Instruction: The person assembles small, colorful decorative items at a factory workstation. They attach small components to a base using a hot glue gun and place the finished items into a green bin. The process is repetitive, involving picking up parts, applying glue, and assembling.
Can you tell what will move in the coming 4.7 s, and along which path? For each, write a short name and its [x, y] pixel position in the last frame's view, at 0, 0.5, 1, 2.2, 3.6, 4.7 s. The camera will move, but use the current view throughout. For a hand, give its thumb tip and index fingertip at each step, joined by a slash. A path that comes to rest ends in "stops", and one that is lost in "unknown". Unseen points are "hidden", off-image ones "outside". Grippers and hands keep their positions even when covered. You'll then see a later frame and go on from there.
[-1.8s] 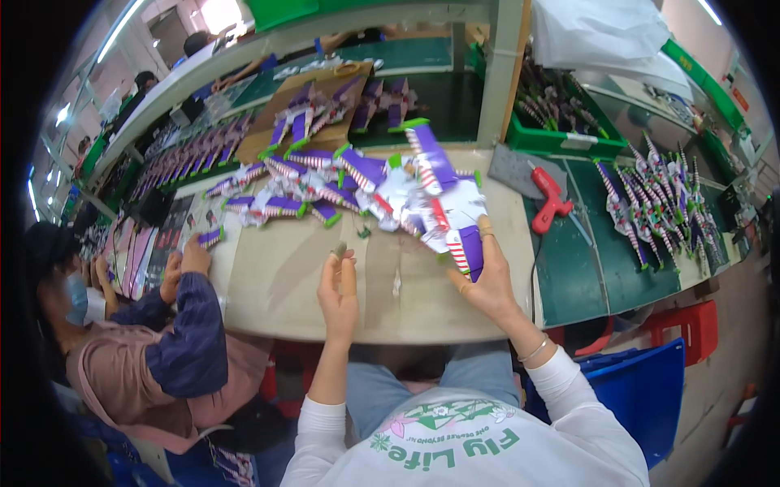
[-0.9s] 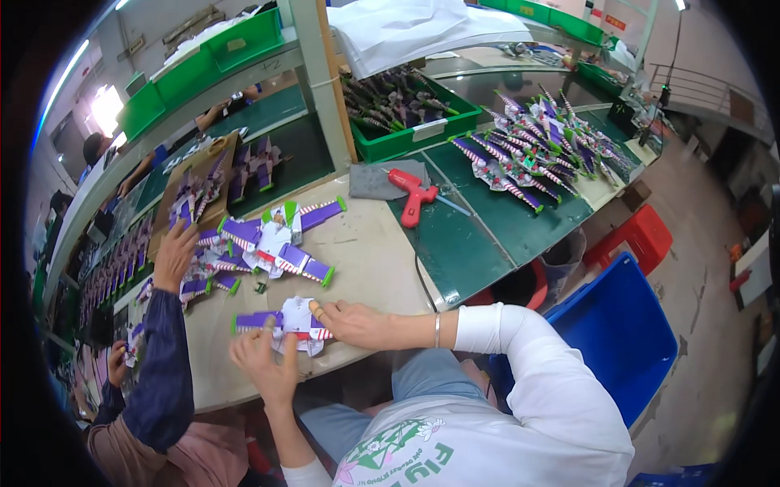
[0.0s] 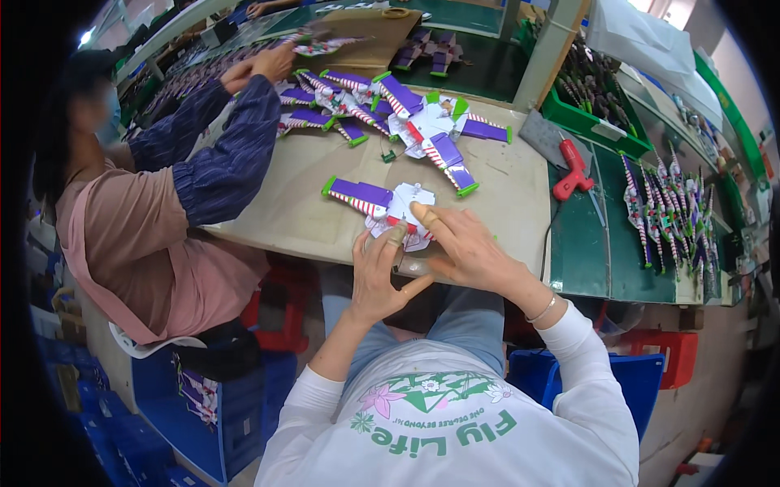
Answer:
purple and white toy wing: [405, 212] [405, 212] [403, 211] [405, 211] [404, 212] [364, 54]
purple and white toy wing: [423, 130] [423, 130] [423, 130] [423, 130] [423, 130] [436, 196]
purple and white toy wing: [451, 116] [451, 116] [451, 116] [451, 116] [451, 116] [451, 157]
left hand: [422, 272]/[401, 230] [404, 268]/[391, 262] [416, 258]/[405, 250] [408, 244]/[399, 252] [381, 212]/[364, 206] [362, 66]/[339, 63]
right hand: [438, 256]/[419, 203] [413, 251]/[411, 216] [417, 250]/[411, 236] [414, 233]/[415, 229] [407, 234]/[410, 228] [489, 239]/[486, 206]

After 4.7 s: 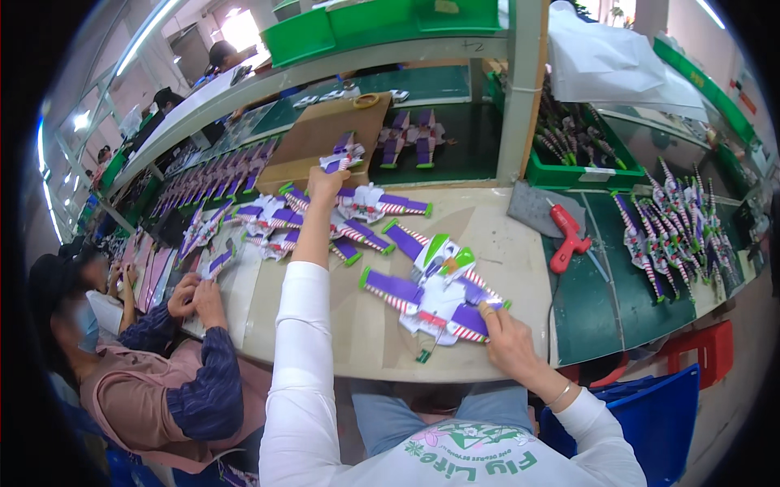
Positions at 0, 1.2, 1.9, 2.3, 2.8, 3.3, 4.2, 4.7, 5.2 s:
purple and white toy wing: [434, 306] [408, 336] [402, 338] [401, 345] [401, 343] [401, 347] [404, 345] stops
left hand: [345, 172]/[324, 170] [368, 325]/[342, 304] [417, 350]/[411, 353] [425, 376]/[400, 349] [414, 376]/[406, 373] [421, 368]/[415, 363] [415, 359]/[406, 373] [411, 352]/[405, 358] [410, 359]/[407, 369]
right hand: [493, 331]/[485, 303] [469, 343]/[459, 321] [465, 340]/[453, 316] [434, 368]/[417, 332] [424, 355]/[422, 335] [426, 375]/[421, 356] [420, 350]/[423, 346] [419, 347]/[423, 343] [419, 350]/[425, 349]

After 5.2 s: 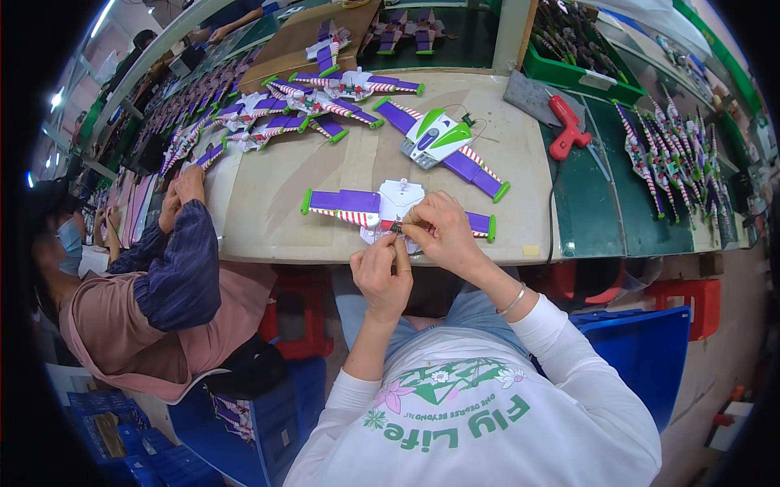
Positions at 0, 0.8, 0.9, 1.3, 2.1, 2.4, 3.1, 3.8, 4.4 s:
purple and white toy wing: [399, 209] [397, 211] [397, 206] [399, 208] [390, 219] [326, 83] [291, 56] [299, 46] [299, 46]
purple and white toy wing: [438, 139] [438, 139] [438, 139] [438, 139] [437, 141] [435, 144] [426, 190] [419, 171] [419, 186]
left hand: [399, 241]/[396, 251] [388, 222]/[377, 228] [387, 221]/[376, 233] [384, 224]/[372, 238] [340, 246]/[336, 225] [295, 138]/[294, 131] [309, 56]/[289, 53] [448, 234]/[429, 196] [416, 194]/[414, 200]
right hand: [408, 230]/[415, 228] [407, 235]/[406, 230] [404, 235]/[402, 231] [400, 238]/[392, 233] [469, 174]/[475, 159] [471, 194]/[471, 157] [475, 226]/[475, 235] [473, 210]/[482, 196] [474, 207]/[473, 184]

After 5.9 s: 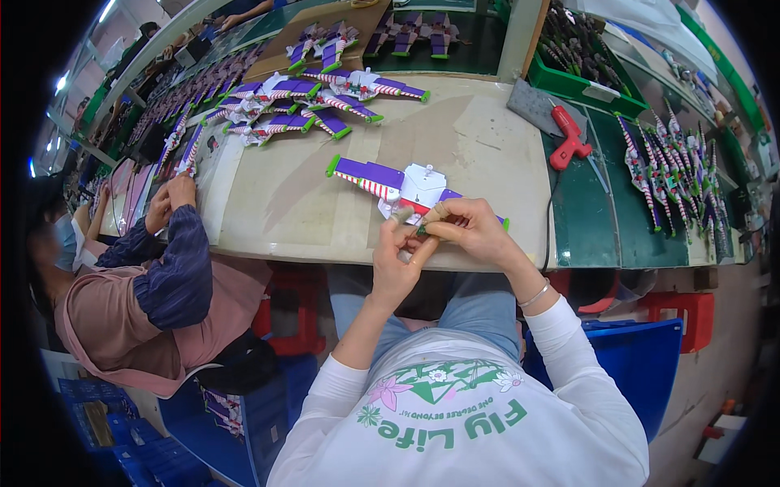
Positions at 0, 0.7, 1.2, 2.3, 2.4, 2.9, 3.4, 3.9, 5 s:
purple and white toy wing: [416, 196] [415, 195] [413, 195] [414, 183] [415, 185] [336, 30] [342, 40] stops
bunch of purple and white toy wings: [299, 105] [299, 105] [299, 105] [299, 105] [299, 105] [299, 105] [314, 97] [291, 103] [333, 156]
left hand: [430, 239]/[416, 223] [415, 226]/[405, 237] [408, 231]/[401, 235] [388, 202]/[363, 178] [386, 214]/[363, 184] [332, 60]/[308, 54] [289, 80]/[274, 81] [298, 122]/[323, 130] [335, 199]/[341, 193]
right hand: [430, 229]/[428, 226] [416, 212]/[423, 211] [419, 214]/[422, 211] [434, 209]/[424, 195] [445, 202]/[439, 184] [467, 199]/[474, 167] [409, 108]/[420, 85] [353, 115]/[378, 114] [442, 222]/[455, 201]

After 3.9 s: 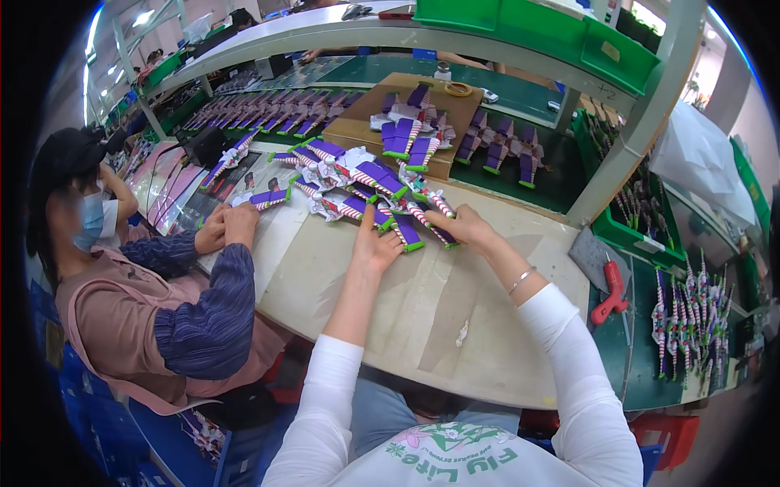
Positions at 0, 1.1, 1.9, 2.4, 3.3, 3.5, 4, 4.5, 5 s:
bunch of purple and white toy wings: [366, 185] [405, 271] [389, 248] [394, 251] [353, 250] [367, 256] [417, 286] [451, 278] [499, 271]
left hand: [367, 207]/[387, 220] [392, 309]/[398, 303] [407, 320]/[406, 314] [404, 324]/[393, 314] [411, 329]/[406, 319] [409, 330]/[405, 318] [405, 328]/[405, 318] [433, 311]/[442, 319] [480, 314]/[469, 309]
right hand: [425, 222]/[445, 223] [484, 356]/[500, 338] [415, 250]/[453, 235] [435, 264]/[463, 246] [385, 273]/[408, 236] [408, 295]/[429, 258] [417, 337]/[440, 315] [442, 338]/[446, 326] [484, 323]/[484, 313]

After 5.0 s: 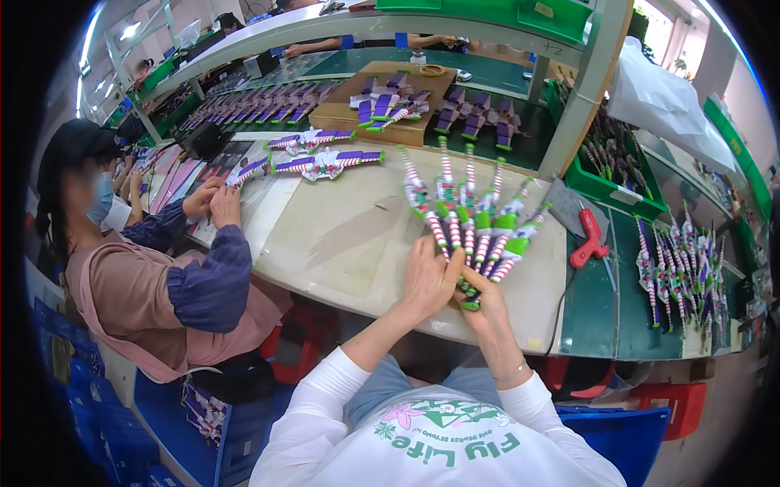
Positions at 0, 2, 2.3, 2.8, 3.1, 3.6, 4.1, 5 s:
bunch of purple and white toy wings: [470, 214] [456, 212] [446, 215] [459, 219] stops
red hot glue gun: [590, 240] [590, 240] [590, 240] [590, 240] [590, 240] [590, 240] [590, 240] [585, 255]
left hand: [456, 255]/[448, 256] [404, 241]/[380, 216] [408, 228]/[409, 225] [448, 243]/[447, 246] [451, 260]/[456, 258] [453, 281]/[460, 276] [457, 285]/[460, 281] [458, 288]/[462, 283]
right hand: [463, 268]/[463, 259] [451, 268]/[459, 262] [438, 260]/[451, 255] [474, 249]/[486, 263] [470, 250]/[488, 267] [470, 266]/[492, 274] [509, 275]/[525, 281] [568, 271]/[566, 260]

